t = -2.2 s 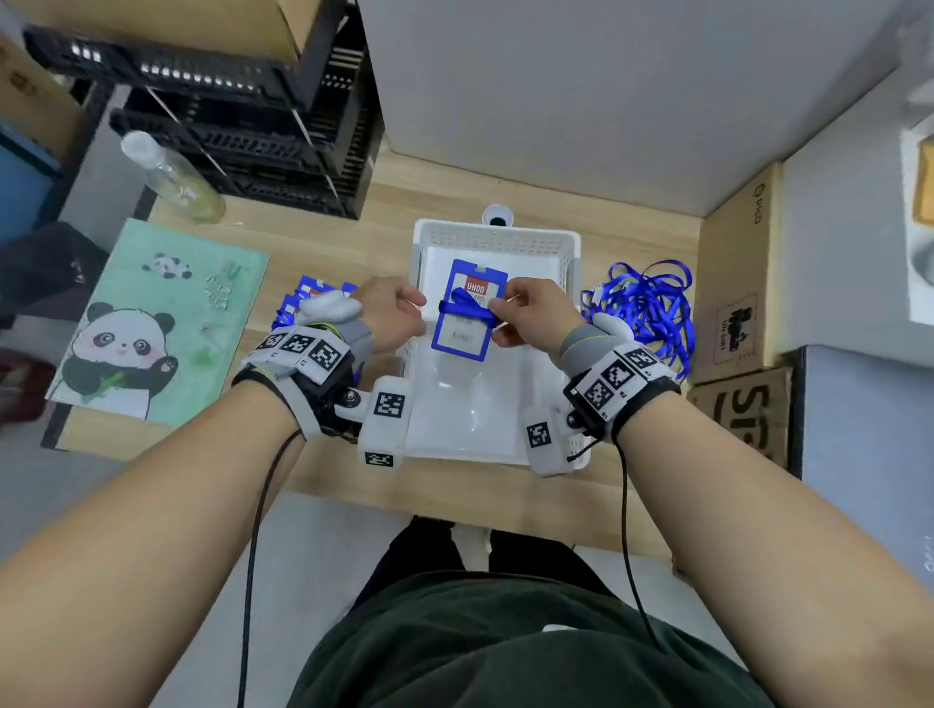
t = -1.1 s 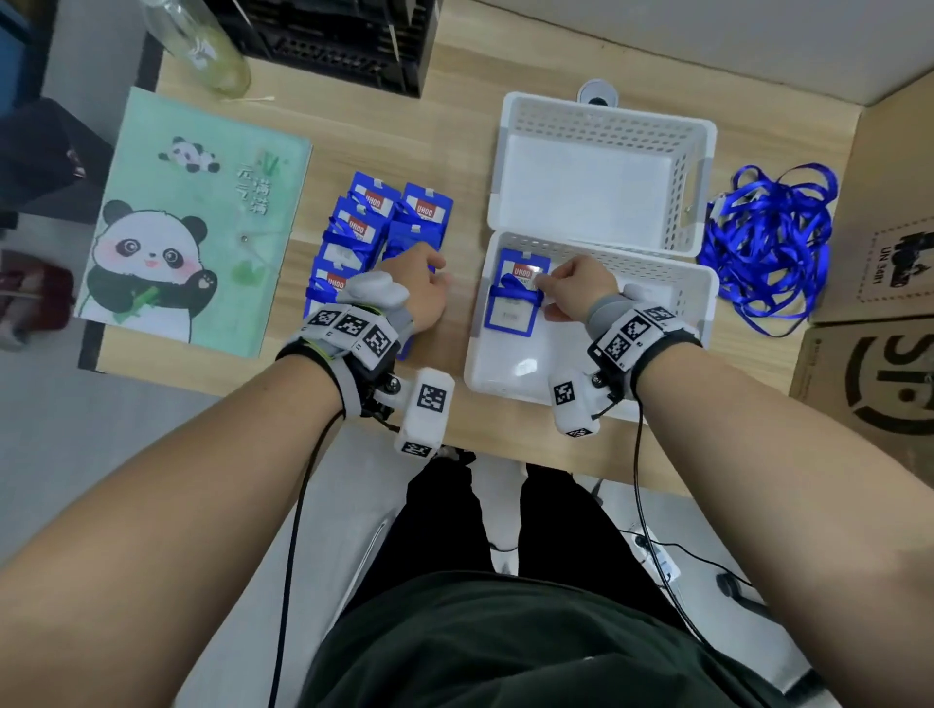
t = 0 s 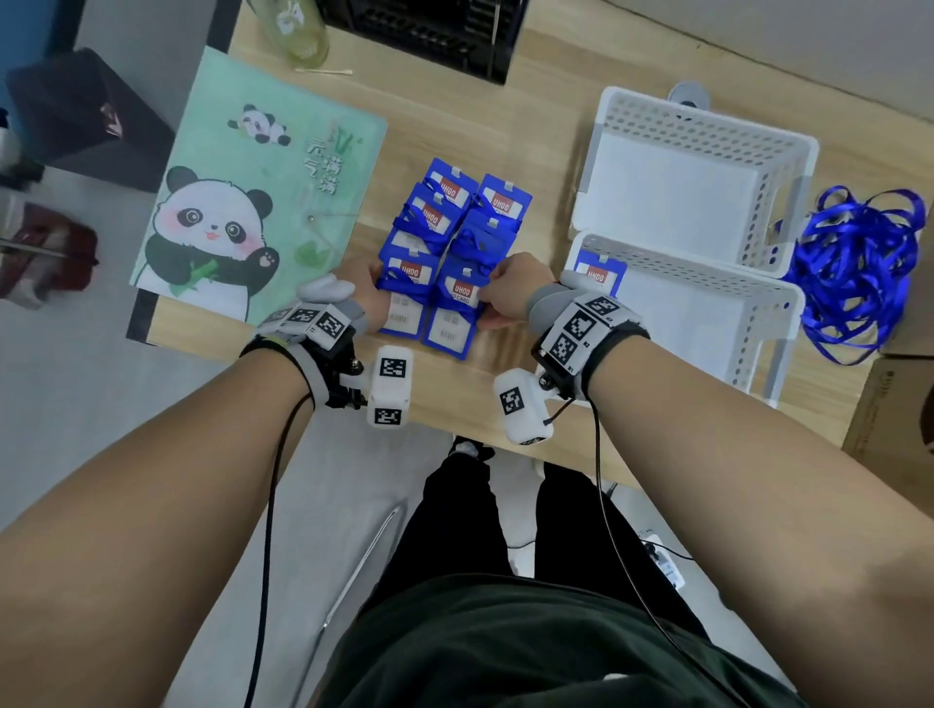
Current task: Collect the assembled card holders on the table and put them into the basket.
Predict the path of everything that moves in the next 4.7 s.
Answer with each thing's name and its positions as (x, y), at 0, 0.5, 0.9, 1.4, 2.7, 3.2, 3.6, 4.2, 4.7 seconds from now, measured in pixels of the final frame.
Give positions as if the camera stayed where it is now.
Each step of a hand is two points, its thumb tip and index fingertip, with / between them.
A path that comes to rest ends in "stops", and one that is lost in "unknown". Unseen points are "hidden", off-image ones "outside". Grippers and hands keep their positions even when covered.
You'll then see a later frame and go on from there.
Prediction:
blue card holder with lanyard: (457, 308) (608, 304) (593, 332) (605, 309) stops
blue card holder with lanyard: (406, 292) (548, 273) (579, 326) (602, 343) (575, 370) stops
plain blue card holder with lanyard: (482, 244) (482, 244) (482, 244) (482, 244) (482, 244) (480, 255) (503, 241) (686, 353) (651, 341)
blue card holder with lanyard: (502, 204) (502, 204) (502, 204) (502, 204) (502, 204) (496, 197) (513, 174) (689, 295) (652, 290)
blue card holder with lanyard: (426, 222) (426, 222) (426, 222) (426, 222) (426, 222) (434, 224) (444, 220) (640, 296) (622, 319)
blue card holder with lanyard: (450, 187) (450, 187) (450, 187) (450, 187) (450, 187) (442, 186) (450, 169) (667, 245) (651, 270)
left hand: (382, 289)/(381, 281) (523, 266)/(515, 246) (554, 321)/(553, 303) (582, 343)/(573, 306) (420, 234)/(394, 194) (440, 215)/(427, 198) (448, 193)/(437, 183) (646, 260)/(631, 246) (619, 281)/(613, 271)
right hand: (482, 295)/(483, 289) (645, 283)/(644, 277) (612, 309)/(613, 301) (624, 317)/(629, 309) (502, 236)/(511, 233) (480, 229)/(486, 223) (500, 197)/(511, 205) (685, 318)/(703, 335) (655, 311)/(658, 318)

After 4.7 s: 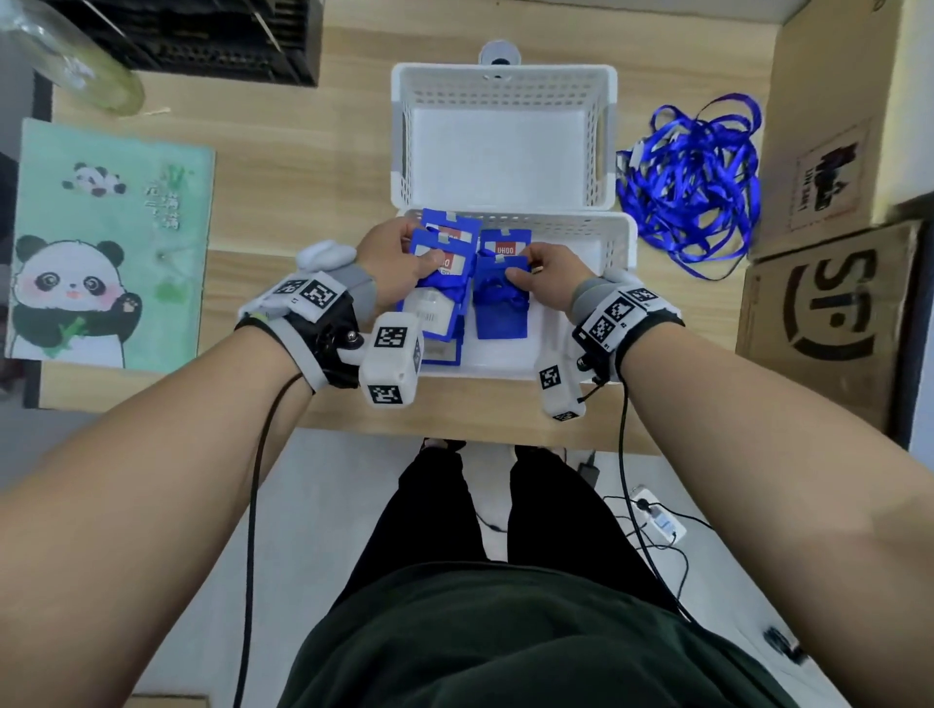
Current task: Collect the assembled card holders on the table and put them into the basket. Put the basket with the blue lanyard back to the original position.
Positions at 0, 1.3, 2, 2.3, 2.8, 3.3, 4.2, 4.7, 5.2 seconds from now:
plain blue card holder with lanyard: (501, 299) (500, 338) stops
blue card holder with lanyard: (438, 285) (534, 298) (556, 320) (581, 325) (587, 329) (592, 328) (606, 298) stops
blue card holder with lanyard: (451, 231) (549, 254) (572, 265) stops
bunch of blue lanyards: (692, 184) (692, 184) (692, 184) (692, 184) (692, 184) (692, 184) (700, 154) (772, 58) (563, 34)
white plastic basket: (504, 139) (504, 139) (504, 139) (504, 139) (504, 139) (504, 139) (509, 130) (530, 103) (530, 103)
left hand: (439, 249)/(432, 240) (541, 268)/(529, 258) (553, 298)/(540, 289) (570, 308)/(559, 297) (560, 313)/(554, 278) (559, 316)/(555, 276) (613, 204)/(610, 161) (712, 146)/(704, 55) (508, 89)/(502, 65)
right hand: (507, 270)/(518, 276) (565, 230)/(564, 235) (616, 231)/(596, 217) (571, 276)/(574, 271) (589, 287)/(581, 283) (591, 291)/(591, 277) (651, 226)/(674, 162) (697, 106)/(688, 77) (548, 110)/(544, 71)

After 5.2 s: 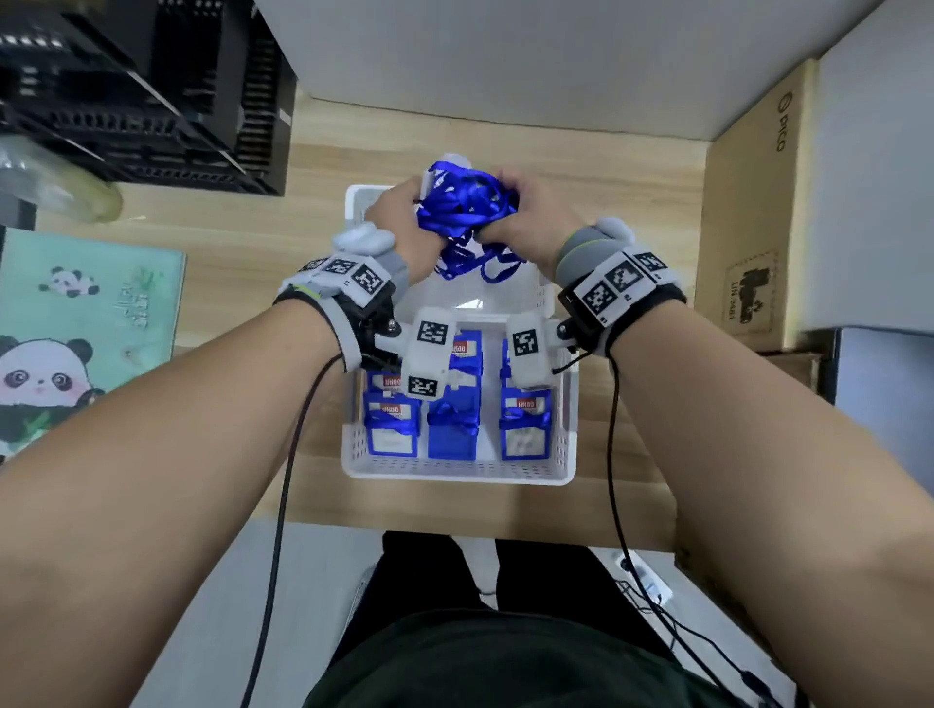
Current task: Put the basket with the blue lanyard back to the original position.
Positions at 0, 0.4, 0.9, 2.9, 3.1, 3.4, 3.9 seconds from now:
bunch of blue lanyards: (466, 215) (335, 174) stops
white plastic basket: (450, 263) (448, 251) (393, 196) (320, 161) stops
white plastic basket: (460, 400) (460, 400) (460, 400) (501, 340) (547, 251) (580, 177) (590, 172)
left hand: (445, 221)/(441, 198) (402, 259)/(380, 201) (315, 244)/(308, 240) unknown
right hand: (480, 241)/(475, 209) (526, 238)/(527, 203) (483, 175)/(493, 138) (604, 335)/(614, 334) (645, 248)/(681, 223) (667, 178)/(713, 138) (658, 177)/(702, 141)

